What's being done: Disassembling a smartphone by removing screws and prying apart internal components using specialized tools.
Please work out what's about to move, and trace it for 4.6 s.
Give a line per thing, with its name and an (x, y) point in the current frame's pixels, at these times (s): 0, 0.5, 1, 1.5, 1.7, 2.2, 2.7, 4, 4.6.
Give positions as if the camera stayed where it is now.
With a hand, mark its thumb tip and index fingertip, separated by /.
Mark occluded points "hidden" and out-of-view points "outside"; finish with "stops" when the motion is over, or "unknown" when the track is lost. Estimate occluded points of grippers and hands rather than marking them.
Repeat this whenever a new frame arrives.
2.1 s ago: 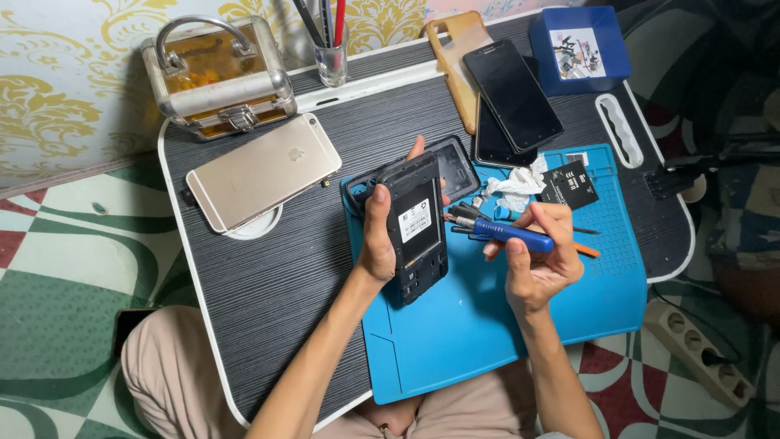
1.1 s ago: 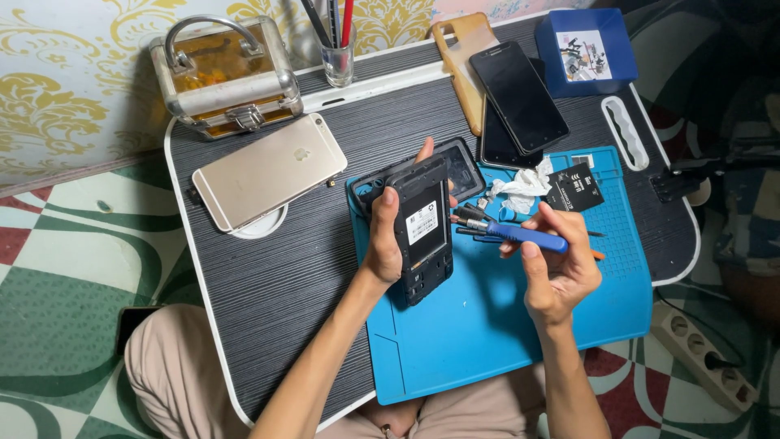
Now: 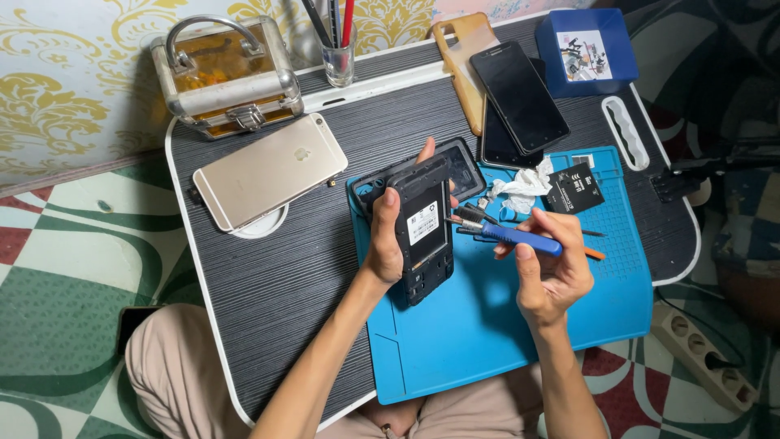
black smartphone with back cover removed: (422, 229) (423, 231) (428, 231) (429, 231) (429, 230) (426, 227) (429, 229) (441, 238) (449, 237)
blue-handled screwdriver: (509, 235) (545, 241) (491, 225) (490, 223) (484, 220) (498, 224) (493, 235) (489, 211) (501, 212)
left hand: (393, 188)/(430, 143) (395, 191)/(431, 146) (404, 196)/(437, 146) (408, 197)/(441, 147) (407, 191)/(441, 145) (393, 186)/(433, 142) (403, 192)/(440, 145) (438, 190)/(449, 145) (465, 204)/(460, 141)
right hand: (523, 242)/(536, 210) (579, 239)/(589, 216) (450, 221)/(458, 212) (457, 220)/(458, 217) (459, 218)/(456, 217) (458, 223)/(468, 217) (458, 221)/(456, 220) (432, 232)/(451, 170) (441, 247)/(469, 168)

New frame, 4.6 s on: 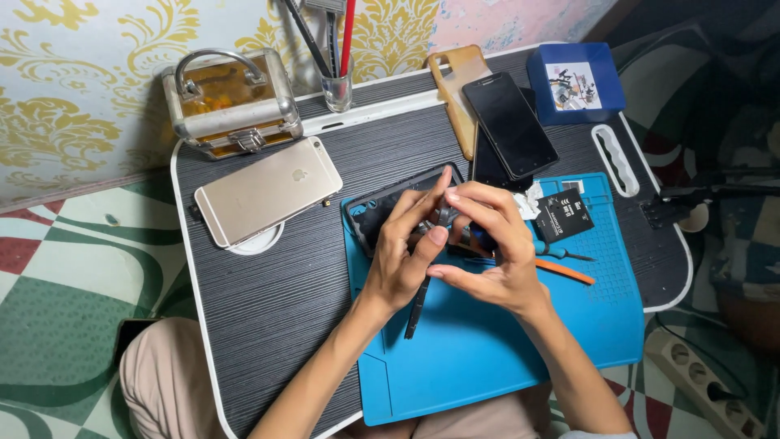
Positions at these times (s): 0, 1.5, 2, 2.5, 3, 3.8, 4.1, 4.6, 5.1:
black smartphone with back cover removed: (430, 261) (429, 244) (443, 243) (444, 243) (444, 244) (442, 245) (443, 235) (455, 241) (442, 241)
blue-handled screwdriver: (480, 238) (484, 310) (514, 320) (525, 320) (535, 318) (531, 333) (508, 325) stops
left hand: (446, 230)/(444, 168) (440, 221)/(407, 154) (452, 235)/(420, 178) (455, 233)/(421, 182) (457, 244)/(402, 196) (432, 244)/(456, 195) (404, 222)/(471, 197) (419, 230)/(485, 217) (409, 220)/(478, 212)
right hand: (423, 270)/(449, 196) (442, 332)/(450, 288) (478, 317)/(476, 292) (480, 304)/(484, 295) (483, 302)/(497, 288) (473, 323)/(493, 300) (452, 324)/(474, 293) (439, 324)/(444, 288) (461, 319)/(474, 288)

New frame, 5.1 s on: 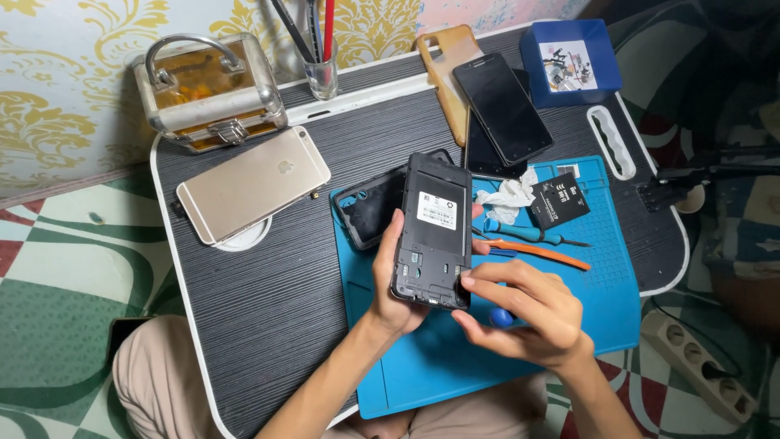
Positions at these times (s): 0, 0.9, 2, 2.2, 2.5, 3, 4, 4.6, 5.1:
black smartphone with back cover removed: (434, 232) (435, 231) (469, 251) (466, 250) (476, 259) (483, 264) (450, 269) (439, 268) (436, 266)
blue-handled screwdriver: (501, 316) (517, 335) (496, 303) (475, 307) (489, 305) (501, 308) (505, 255) (494, 257) (497, 251)
left hand: (399, 211)/(470, 200) (397, 213)/(468, 192) (442, 233)/(509, 239) (443, 242)/(471, 192) (455, 250)/(483, 197) (466, 264)/(486, 203) (458, 268)/(471, 186) (454, 250)/(471, 194) (450, 232)/(467, 193)
right hand: (454, 312)/(467, 279) (465, 319)/(481, 297) (452, 342)/(465, 269) (445, 336)/(463, 279) (446, 345)/(470, 291) (448, 340)/(479, 297) (475, 235)/(475, 220) (462, 227)/(463, 207) (460, 219)/(452, 204)

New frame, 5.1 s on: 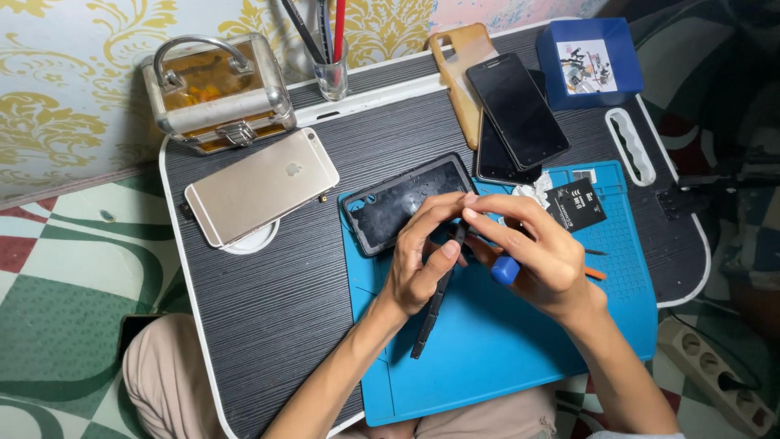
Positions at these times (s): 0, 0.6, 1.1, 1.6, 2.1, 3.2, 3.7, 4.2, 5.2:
black smartphone with back cover removed: (442, 278) (438, 272) (433, 268) (434, 264) (424, 255) (408, 252) (407, 252) (413, 256) (420, 255)
blue-handled screwdriver: (507, 266) (508, 248) (533, 233) (520, 208) (503, 178) (498, 279) (495, 286) (493, 285) (493, 279)
left hand: (457, 243)/(476, 202) (448, 228)/(465, 197) (419, 216)/(459, 182) (410, 209)/(449, 181) (455, 267)/(432, 246) (436, 254)/(416, 259) (435, 251)/(412, 261) (438, 259)/(407, 284) (440, 262)/(409, 288)
right hand: (468, 231)/(460, 215) (458, 222)/(457, 208) (480, 241)/(497, 198) (475, 222)/(478, 213) (472, 174)/(460, 193) (478, 277)/(483, 266) (469, 277)/(476, 269) (478, 306)/(505, 249) (503, 285)/(486, 252)

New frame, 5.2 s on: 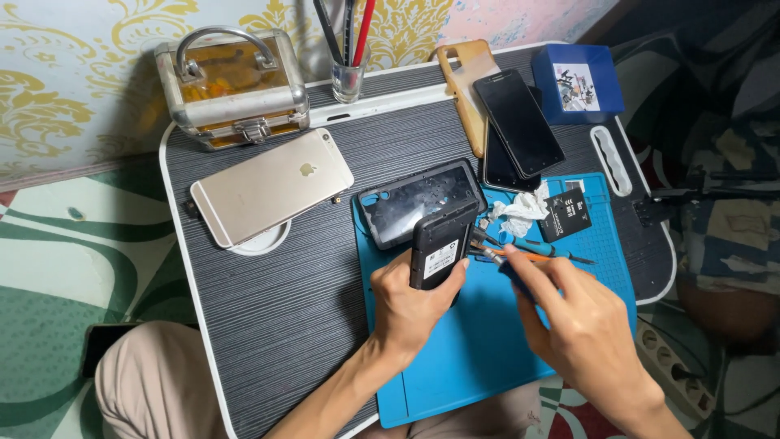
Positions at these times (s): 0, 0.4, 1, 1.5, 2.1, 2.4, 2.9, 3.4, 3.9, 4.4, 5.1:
black smartphone with back cover removed: (441, 254) (452, 255) (456, 256) stops
blue-handled screwdriver: (514, 276) (535, 292) (520, 304) (518, 302) (519, 303) (521, 303) (517, 303) (512, 304) (509, 303) (511, 303) (521, 295)
right hand: (522, 281)/(509, 250) (529, 290)/(524, 276) (507, 301)/(511, 286) (503, 299)/(509, 287) (505, 297)/(509, 291) (505, 299)/(513, 291) (499, 297)/(506, 293) (495, 301)/(504, 284) (497, 296)/(499, 282) (496, 294)/(497, 281) (491, 288)/(500, 273)

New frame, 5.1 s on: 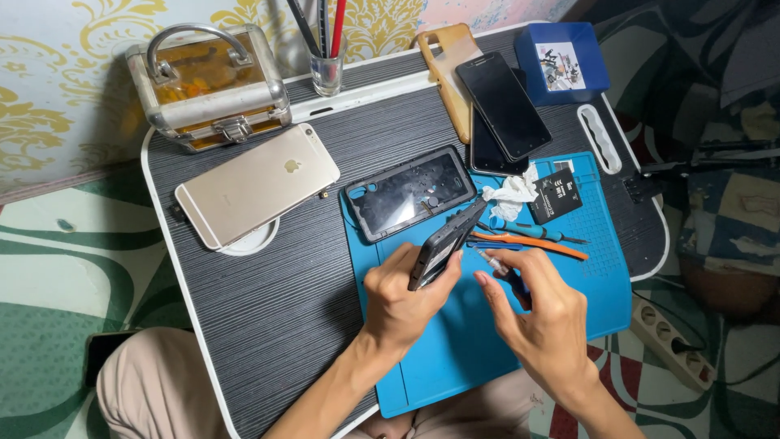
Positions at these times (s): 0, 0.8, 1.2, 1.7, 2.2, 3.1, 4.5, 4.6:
black smartphone with back cover removed: (446, 248) (446, 247) (447, 245) (439, 242) (430, 253) (434, 244) (464, 266) (465, 266)
blue-handled screwdriver: (511, 279) (491, 268) (487, 262) (479, 263) (490, 272) (489, 269) (506, 291) (504, 293)
left hand: (455, 251)/(431, 276) (448, 252)/(433, 271) (449, 252)/(433, 269) (450, 254)/(428, 253) (462, 260)/(433, 242) (455, 252)/(427, 258) (450, 256)/(456, 257) (449, 256)/(456, 257)
right hand: (481, 274)/(489, 259) (459, 252)/(461, 250) (463, 244)/(461, 246) (479, 241)/(464, 239) (490, 246)/(476, 248) (464, 245)/(461, 247) (479, 258)/(477, 263) (478, 259)/(478, 264)

